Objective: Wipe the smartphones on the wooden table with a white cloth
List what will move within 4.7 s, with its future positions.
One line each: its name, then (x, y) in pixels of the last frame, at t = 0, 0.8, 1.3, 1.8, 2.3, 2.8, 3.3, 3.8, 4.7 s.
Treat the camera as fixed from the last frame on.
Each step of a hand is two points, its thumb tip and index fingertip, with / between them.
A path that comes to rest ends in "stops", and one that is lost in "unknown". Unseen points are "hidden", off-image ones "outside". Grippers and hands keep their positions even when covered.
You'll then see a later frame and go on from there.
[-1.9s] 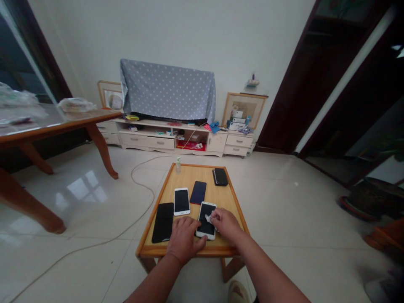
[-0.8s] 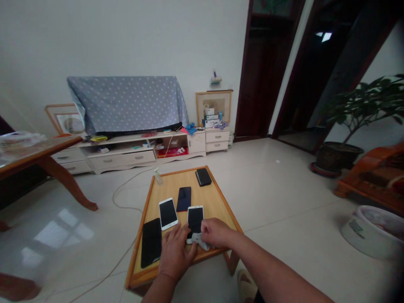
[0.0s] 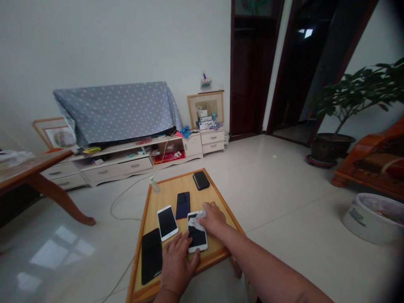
white cloth: (198, 221) (195, 214) (194, 212) (192, 223) (194, 224) (197, 231) (197, 229) (195, 229) (191, 228)
left hand: (195, 251)/(194, 241) (194, 251)/(193, 241) (194, 252)/(192, 241) (194, 253)/(192, 242) (194, 253)/(188, 236) (193, 252)/(185, 232) (194, 253)/(191, 237) stops
right hand: (200, 220)/(204, 208) (199, 214)/(194, 203) (198, 211)/(198, 201) (197, 229)/(193, 229) (197, 236)/(192, 233) (202, 235)/(201, 237) (202, 222)/(200, 224) (199, 230)/(198, 232) (196, 224)/(197, 226)

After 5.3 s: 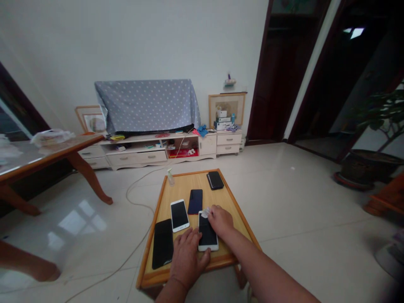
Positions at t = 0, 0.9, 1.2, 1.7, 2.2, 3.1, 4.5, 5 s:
white cloth: (206, 214) (199, 217) (209, 216) (208, 230) (203, 243) (215, 241) (215, 231) (211, 210)
right hand: (209, 215)/(210, 217) (203, 218)/(204, 219) (213, 219)/(211, 219) (214, 234)/(213, 232) (213, 244)/(211, 240) (220, 247)/(220, 241) (217, 237)/(221, 234) (211, 213)/(216, 214)

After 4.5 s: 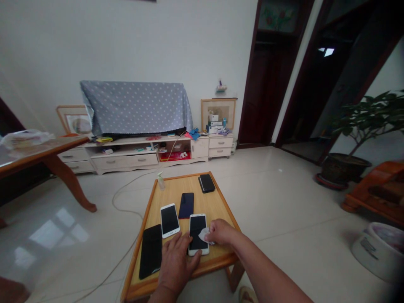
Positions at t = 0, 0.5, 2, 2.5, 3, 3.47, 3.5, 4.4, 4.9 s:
white cloth: (205, 235) (201, 214) (189, 219) (190, 217) (196, 226) (193, 228) (190, 231) (192, 241) (191, 245)
right hand: (207, 240)/(211, 237) (201, 217)/(207, 218) (189, 222)/(194, 211) (189, 218)/(195, 209) (200, 227)/(200, 226) (199, 235)/(194, 235) (198, 239)/(193, 239) (199, 244)/(196, 247) (197, 239)/(196, 241)

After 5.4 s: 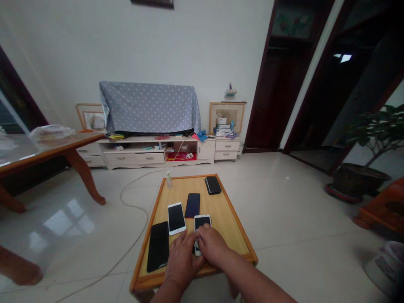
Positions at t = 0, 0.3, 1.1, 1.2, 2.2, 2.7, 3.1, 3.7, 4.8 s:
white cloth: (197, 242) (200, 225) (205, 219) (206, 230) (211, 253) hidden hidden hidden (214, 194)
white smartphone: (203, 231) (203, 231) (203, 231) (203, 231) (199, 239) (195, 235) (198, 230) (203, 227) (212, 181)
left hand: (201, 254)/(199, 235) (203, 253)/(198, 235) (204, 252)/(197, 235) (204, 251)/(197, 234) (192, 245)/(192, 234) (186, 238)/(188, 230) (190, 236)/(190, 229) (191, 233)/(193, 228) unknown
right hand: (203, 235)/(201, 236) (204, 228)/(203, 229) (208, 219)/(208, 220) (208, 230)/(208, 230) (211, 235)/(212, 234) (191, 248)/(204, 235) (196, 240)/(204, 230) (204, 240)/(212, 226) (210, 187)/(218, 182)

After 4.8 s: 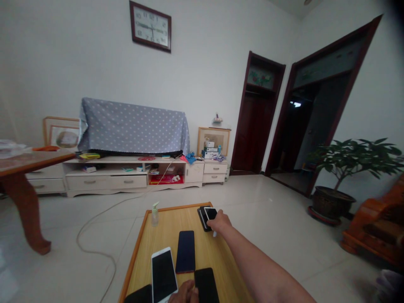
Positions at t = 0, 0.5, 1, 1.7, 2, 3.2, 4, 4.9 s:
white cloth: (215, 233) (210, 230) (212, 234) outside outside (231, 302) (247, 301) outside
black smartphone: (206, 287) (206, 287) (206, 287) (208, 302) (205, 283) (207, 284) (221, 286) (205, 283)
right hand: (210, 224)/(218, 216) (205, 221)/(212, 212) (211, 221)/(214, 216) (223, 296)/outside (219, 299)/outside (228, 268)/(226, 281) (236, 268)/(229, 267) (227, 299)/(226, 293)

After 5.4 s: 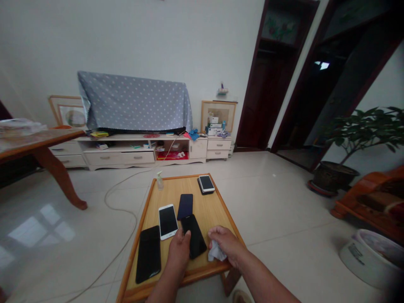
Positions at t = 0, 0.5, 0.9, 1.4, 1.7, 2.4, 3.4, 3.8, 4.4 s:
white cloth: (217, 251) (215, 261) (216, 264) (216, 264) (208, 250) (201, 246) (213, 232) (211, 230) (200, 238)
black smartphone: (193, 236) (197, 238) (196, 240) (196, 242) (198, 242) (198, 242) (198, 242) (199, 235) (196, 235)
left hand: (193, 230)/(192, 229) (196, 231)/(195, 228) (192, 234)/(191, 229) (191, 237)/(188, 236) (201, 238)/(198, 229) (200, 243)/(197, 244) (204, 255)/(189, 235) (203, 248)/(191, 229) (199, 251)/(187, 241)
right hand: (208, 234)/(209, 238) (205, 241)/(207, 250) (205, 245)/(208, 253) (205, 245)/(205, 245) (210, 241)/(206, 235) (202, 243)/(204, 243) (215, 228)/(214, 232) (212, 226)/(211, 229) (205, 239)/(200, 241)

